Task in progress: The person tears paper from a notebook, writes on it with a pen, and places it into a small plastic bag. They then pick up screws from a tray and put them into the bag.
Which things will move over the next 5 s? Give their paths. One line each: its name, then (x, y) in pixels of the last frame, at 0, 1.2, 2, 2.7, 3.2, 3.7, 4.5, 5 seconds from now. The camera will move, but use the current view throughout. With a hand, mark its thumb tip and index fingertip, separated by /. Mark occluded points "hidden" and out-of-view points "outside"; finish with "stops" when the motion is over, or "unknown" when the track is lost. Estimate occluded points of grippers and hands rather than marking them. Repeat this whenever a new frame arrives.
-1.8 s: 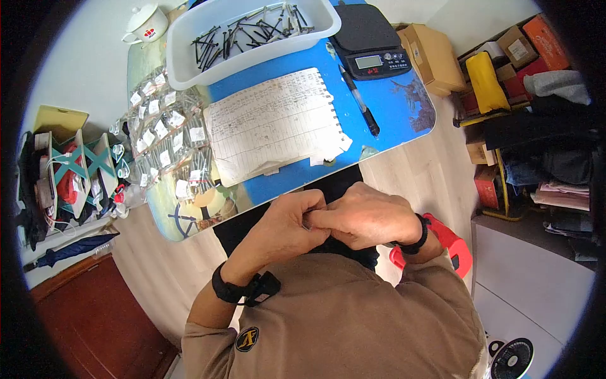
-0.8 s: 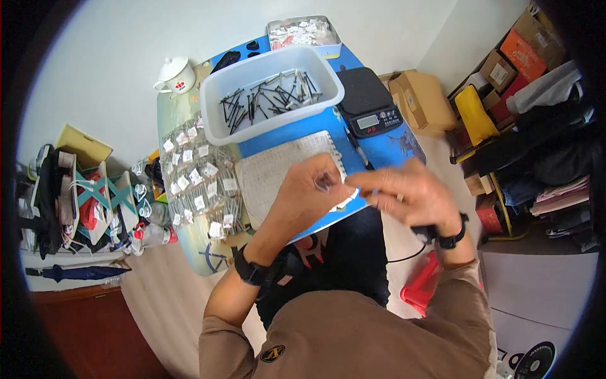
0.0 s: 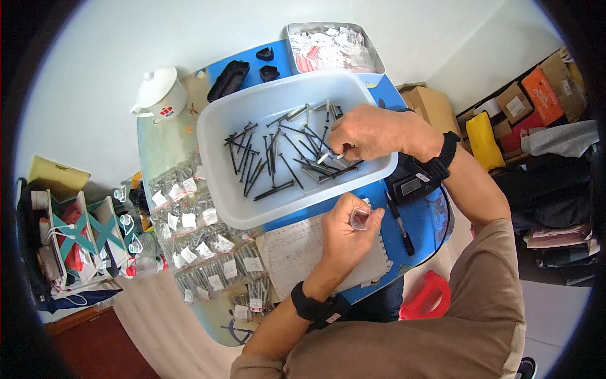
short silver screw: (324, 157) (365, 217) hidden hidden hidden hidden hidden hidden
short silver screw: hidden (323, 164) (318, 161) (366, 223) hidden hidden hidden hidden
right hand: (353, 152)/(349, 148) (374, 215)/(369, 206) (328, 156)/(325, 153) (371, 224)/(369, 214) (361, 169)/(353, 162) (346, 166)/(349, 159) (400, 219)/(406, 212) (371, 213)/(370, 203)

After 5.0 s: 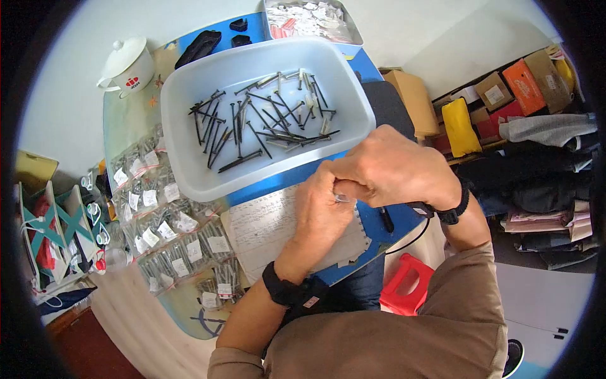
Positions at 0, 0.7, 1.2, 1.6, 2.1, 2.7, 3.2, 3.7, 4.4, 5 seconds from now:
right hand: (348, 183)/(347, 171) (340, 121)/(340, 119) (343, 126)/(341, 124) (347, 124)/(342, 119) (361, 189)/(360, 175) (357, 164)/(341, 149) (330, 101)/(325, 97) (347, 113)/(342, 105) (365, 189)/(355, 183) (352, 196)/(344, 190)

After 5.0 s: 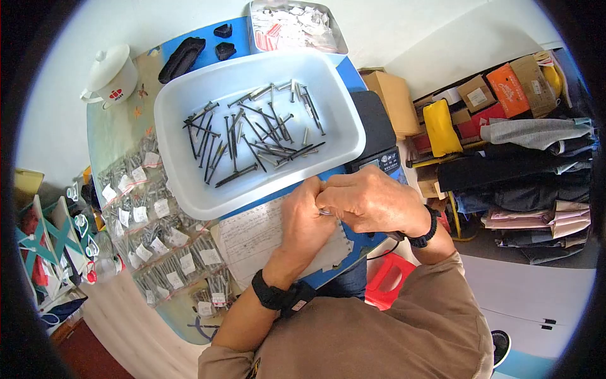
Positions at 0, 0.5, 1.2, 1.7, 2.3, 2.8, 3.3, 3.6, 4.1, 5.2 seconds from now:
short silver screw: hidden hidden hidden hidden hidden (299, 113) (337, 152) (338, 172) (327, 197) hidden
right hand: (336, 209)/(329, 204) (332, 189)/(328, 183) (314, 129)/(305, 125) (318, 109)/(306, 104) (312, 105)/(308, 104) (310, 123)/(302, 112) (331, 161)/(332, 146) (342, 173)/(345, 165) (332, 196)/(338, 190) (321, 205)/(324, 197)

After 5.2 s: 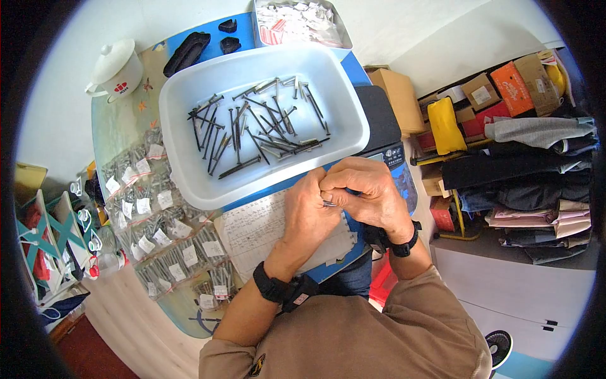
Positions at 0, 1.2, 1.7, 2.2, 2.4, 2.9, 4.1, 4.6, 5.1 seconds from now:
right hand: (326, 197)/(328, 189) (319, 189)/(325, 184) (317, 189)/(326, 185) (331, 124)/(323, 117) (311, 74)/(298, 71) (308, 77)/(298, 76) (364, 195)/(370, 191) (361, 200)/(365, 193) (337, 205)/(343, 194)

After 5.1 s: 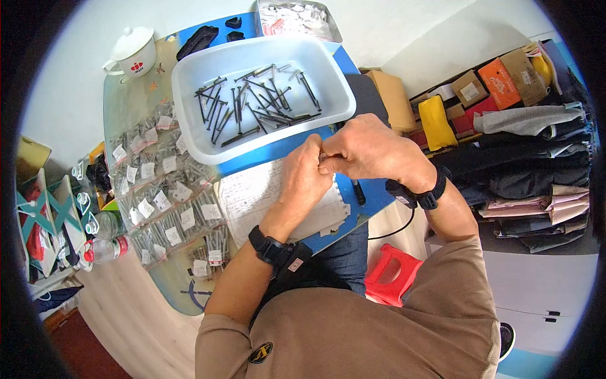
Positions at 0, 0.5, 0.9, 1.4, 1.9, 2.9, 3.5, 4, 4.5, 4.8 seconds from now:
small clear plastic bag: (323, 161) (321, 159) (321, 154) (335, 181) (331, 241) (324, 235) (322, 243) (330, 250) (333, 241) (334, 223)
left hand: (330, 157)/(321, 154) (329, 156)/(319, 151) (327, 159)/(323, 141) (337, 194)/(333, 149) (312, 231)/(326, 223) (311, 238)/(317, 219) (319, 248)/(313, 229) (330, 256)/(327, 237) (333, 242)/(332, 229) (328, 217)/(332, 209)
right hand: (329, 168)/(334, 159) (316, 162)/(331, 153) (321, 162)/(329, 156) (342, 178)/(349, 181) (341, 230)/(339, 228) (336, 233)/(331, 220) (334, 233)/(341, 233) (341, 248)/(347, 239) (338, 241)/(347, 237) (334, 217)/(343, 214)

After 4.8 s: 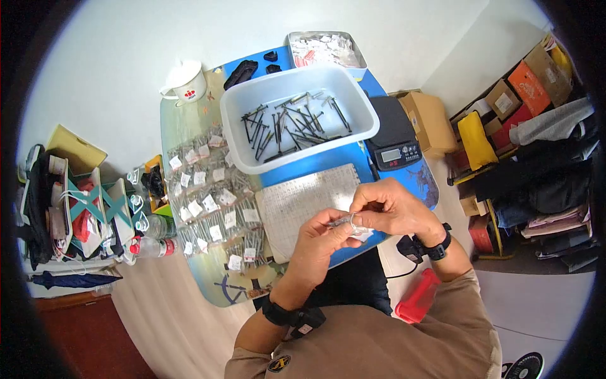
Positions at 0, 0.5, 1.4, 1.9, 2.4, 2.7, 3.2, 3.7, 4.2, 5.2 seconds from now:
small clear plastic bag: (352, 227) (323, 181) (309, 184) (304, 180) (305, 179) (306, 179) (305, 181) (305, 180) (307, 181) (324, 181)
thin black screw: hidden hidden hidden hidden hidden hidden hidden (307, 127) (302, 128) (337, 175)
left hand: (348, 222)/(353, 215) (328, 178)/(329, 173) (307, 176)/(313, 184) (302, 176)/(303, 178) (302, 177)/(303, 179) (302, 176)/(305, 177) (303, 178)/(303, 178) (302, 177)/(304, 179) (304, 179)/(305, 178) (323, 184)/(329, 173)
right hand: (352, 221)/(360, 218) (327, 177)/(329, 171) (328, 131)/(326, 126) (328, 125)/(319, 123) (323, 131)/(323, 126) (316, 128)/(319, 125) (316, 131)/(318, 130) (319, 119)/(319, 118) (308, 126)/(310, 124) (345, 177)/(346, 169)

